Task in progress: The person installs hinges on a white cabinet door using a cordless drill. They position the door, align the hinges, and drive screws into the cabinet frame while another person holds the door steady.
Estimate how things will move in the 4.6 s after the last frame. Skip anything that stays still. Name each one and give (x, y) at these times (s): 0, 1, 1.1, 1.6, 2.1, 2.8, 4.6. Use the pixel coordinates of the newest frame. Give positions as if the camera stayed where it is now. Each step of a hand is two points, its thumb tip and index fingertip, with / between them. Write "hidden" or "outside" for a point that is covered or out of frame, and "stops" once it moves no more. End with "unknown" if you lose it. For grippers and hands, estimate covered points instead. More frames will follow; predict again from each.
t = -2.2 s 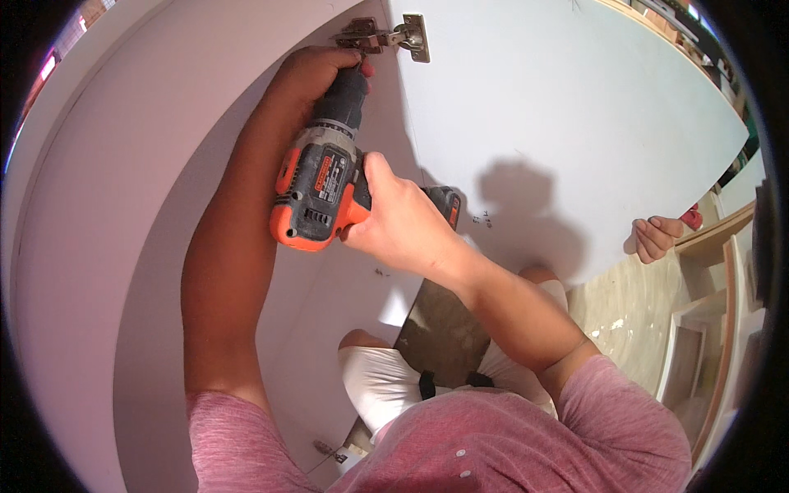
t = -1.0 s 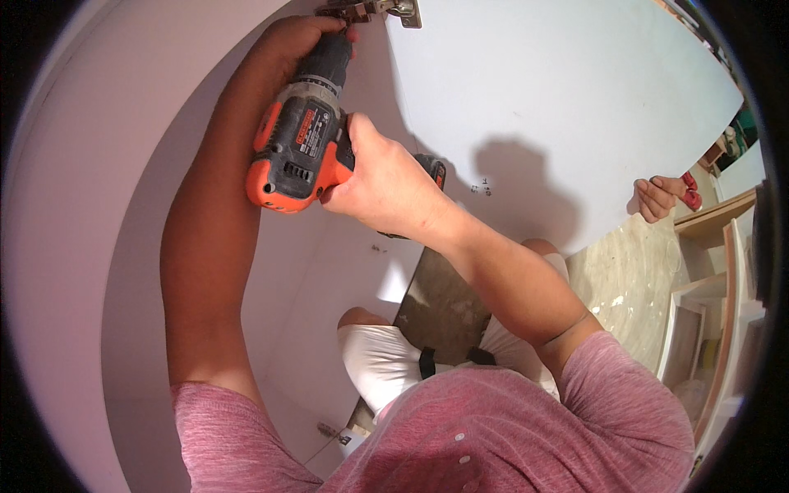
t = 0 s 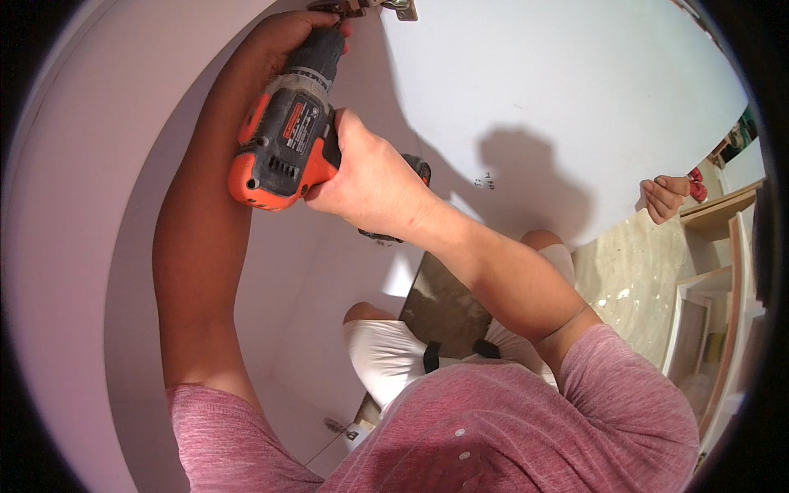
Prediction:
orange and black cordless drill: (290, 133) (256, 104) (249, 100) (234, 97) (226, 103) (229, 105) (257, 87)
left hand: (330, 21)/(335, 33) (248, 117)/(230, 61) (238, 118)/(227, 55) (203, 133)/(211, 51) (194, 145)/(198, 59) (218, 124)/(196, 62) (249, 105)/(240, 44)
right hand: (315, 182)/(333, 136) (268, 174)/(297, 125) (258, 172)/(291, 124) (235, 166)/(271, 128) (230, 171)/(264, 132) (231, 173)/(261, 136) (246, 165)/(279, 129)

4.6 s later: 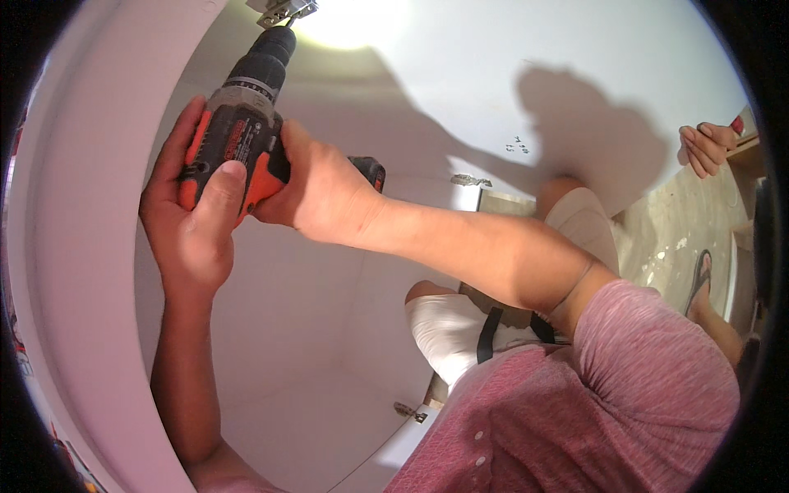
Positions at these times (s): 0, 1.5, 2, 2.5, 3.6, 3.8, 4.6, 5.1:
orange and black cordless drill: (237, 136) (428, 269) (423, 276) (415, 285) (416, 275) (413, 276) (392, 300) (393, 304)
left hand: (230, 164)/(201, 105) outside/(332, 489) unknown
right hand: (255, 208)/(278, 161) (459, 269)/(444, 246) (455, 271)/(438, 253) (437, 292)/(425, 274) (429, 262)/(418, 253) (427, 263)/(417, 253) (457, 273)/(432, 272) (653, 370)/(599, 342)

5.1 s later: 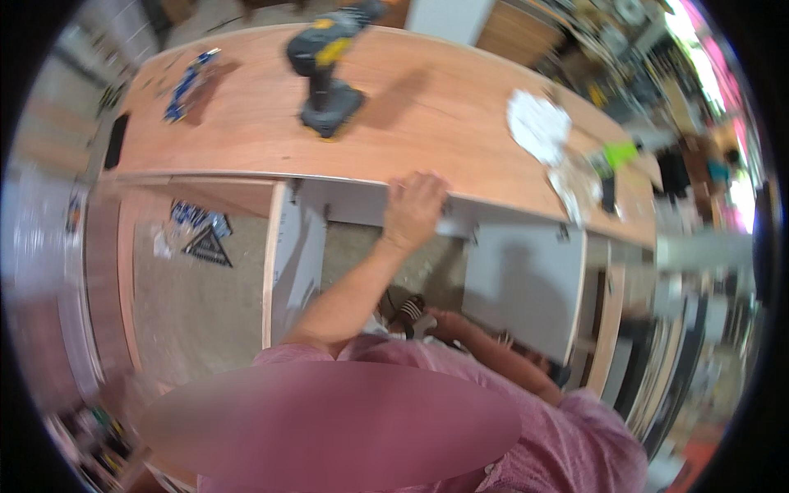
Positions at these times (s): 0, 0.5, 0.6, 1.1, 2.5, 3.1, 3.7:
orange and black cordless drill: (413, 212) (426, 223) (426, 223) (426, 223) hidden hidden hidden
white and wood cabinet door: (291, 265) (291, 265) (291, 265) (299, 273) (374, 222) (374, 211) (372, 187)
left hand: (437, 203)/(444, 182) (424, 208)/(436, 174) (382, 222)/(375, 183) (270, 294)/(262, 299) (402, 239)/(393, 210) (405, 181)/(398, 177) (301, 338)/(297, 326)
right hand: (427, 334)/(426, 309) (442, 411)/(452, 400) (437, 422)/(447, 415) (408, 420)/(415, 417) (390, 436)/(398, 433) (372, 453)/(380, 451) (364, 450)/(366, 445)

